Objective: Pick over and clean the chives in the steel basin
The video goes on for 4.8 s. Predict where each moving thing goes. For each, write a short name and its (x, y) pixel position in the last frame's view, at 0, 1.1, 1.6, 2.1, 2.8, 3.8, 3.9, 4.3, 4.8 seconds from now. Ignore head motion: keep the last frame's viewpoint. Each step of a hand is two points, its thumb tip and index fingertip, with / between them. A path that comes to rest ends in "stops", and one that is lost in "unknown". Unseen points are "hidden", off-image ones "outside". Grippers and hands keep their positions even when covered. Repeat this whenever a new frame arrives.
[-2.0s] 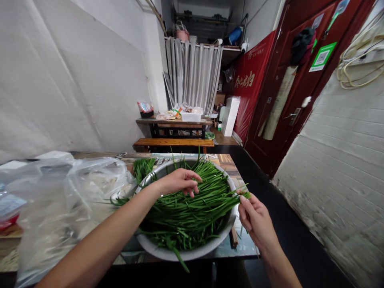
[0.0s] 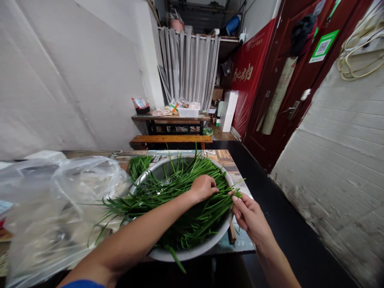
left hand: (219, 190)/(216, 189) (223, 177)/(224, 176) (223, 180)/(225, 178) (218, 182)/(219, 183) (215, 179)/(216, 180) (203, 175)/(203, 172) (201, 175)/(202, 172) (203, 178)/(203, 173) (206, 173)/(206, 175)

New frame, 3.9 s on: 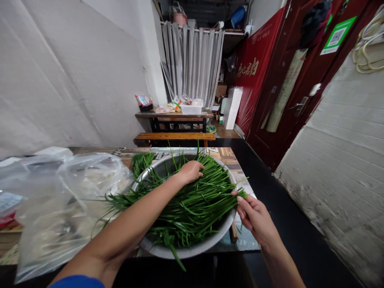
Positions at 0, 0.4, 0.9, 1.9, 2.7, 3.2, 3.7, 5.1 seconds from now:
left hand: (203, 173)/(204, 170) (205, 176)/(205, 171) (208, 171)/(208, 172) (210, 166)/(211, 168) (221, 175)/(220, 175) (222, 176)/(220, 174) (226, 186)/(224, 184) (212, 163)/(213, 165)
right hand: (238, 197)/(232, 194) (238, 197)/(232, 193) (237, 197)/(231, 193) (235, 196)/(230, 194) (230, 193)/(225, 192) (229, 193)/(224, 194) (230, 193)/(225, 191) (244, 198)/(239, 195)

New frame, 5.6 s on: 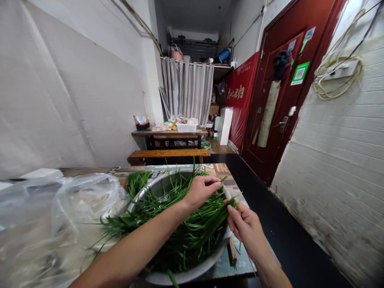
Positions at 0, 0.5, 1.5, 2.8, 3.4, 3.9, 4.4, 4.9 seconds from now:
bunch of green chives on a bamboo skewer: (212, 220) (212, 221) (212, 221) (204, 231) (211, 221) (210, 219) (210, 221) (210, 217)
left hand: (224, 185)/(224, 184) (223, 186)/(224, 185) (220, 186)/(223, 184) (171, 258)/(182, 237) (202, 182)/(203, 183) (203, 182)/(202, 183) (203, 183)/(200, 183) (216, 184)/(216, 184)
right hand: (228, 206)/(223, 206) (229, 206)/(224, 208) (227, 207)/(223, 212) (237, 218)/(234, 226) (230, 210)/(227, 212) (229, 209)/(229, 219) (229, 210)/(233, 224) (228, 203)/(228, 214)

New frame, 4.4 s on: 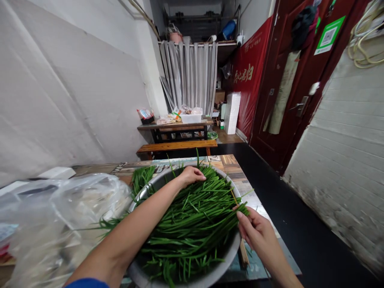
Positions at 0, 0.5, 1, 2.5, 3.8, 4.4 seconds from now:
left hand: (207, 178)/(204, 179) (221, 183)/(222, 182) (226, 187)/(227, 186) (224, 187)/(227, 185) (229, 189)/(231, 184) (228, 190)/(230, 184)
right hand: (237, 214)/(242, 230) (235, 207)/(236, 218) (236, 204)/(241, 218) (234, 204)/(236, 215) (237, 207)/(237, 216) (237, 206)/(241, 222)

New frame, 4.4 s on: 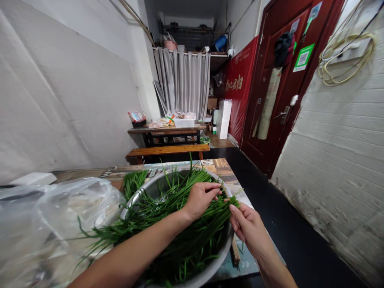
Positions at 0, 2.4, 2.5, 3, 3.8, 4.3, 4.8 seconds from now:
left hand: (221, 190)/(224, 185) (153, 200)/(156, 204) (161, 189)/(165, 191) (200, 182)/(198, 183) (198, 172)/(199, 174) (201, 176)/(202, 176) (201, 176)/(202, 179)

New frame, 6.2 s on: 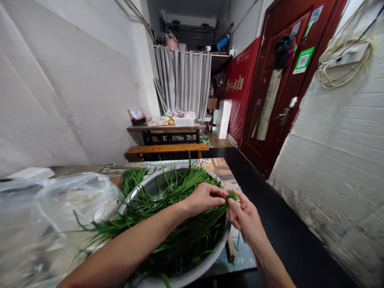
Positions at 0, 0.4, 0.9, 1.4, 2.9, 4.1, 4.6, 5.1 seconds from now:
bunch of green chives on a bamboo skewer: (205, 216) (204, 210) (201, 244) (202, 235) (201, 227) (202, 222) stops
left hand: (227, 201)/(228, 198) (230, 221)/(235, 211) (197, 265)/(202, 254) (189, 190)/(191, 188) (202, 180)/(203, 180) (213, 187)/(212, 188) (214, 189)/(214, 188) (206, 184)/(210, 183)
right hand: (230, 199)/(228, 193) (239, 210)/(237, 193) (237, 242)/(233, 247) (234, 236)/(233, 233) (226, 214)/(232, 232) (225, 211)/(231, 228) (225, 210)/(231, 228) (230, 213)/(235, 229)

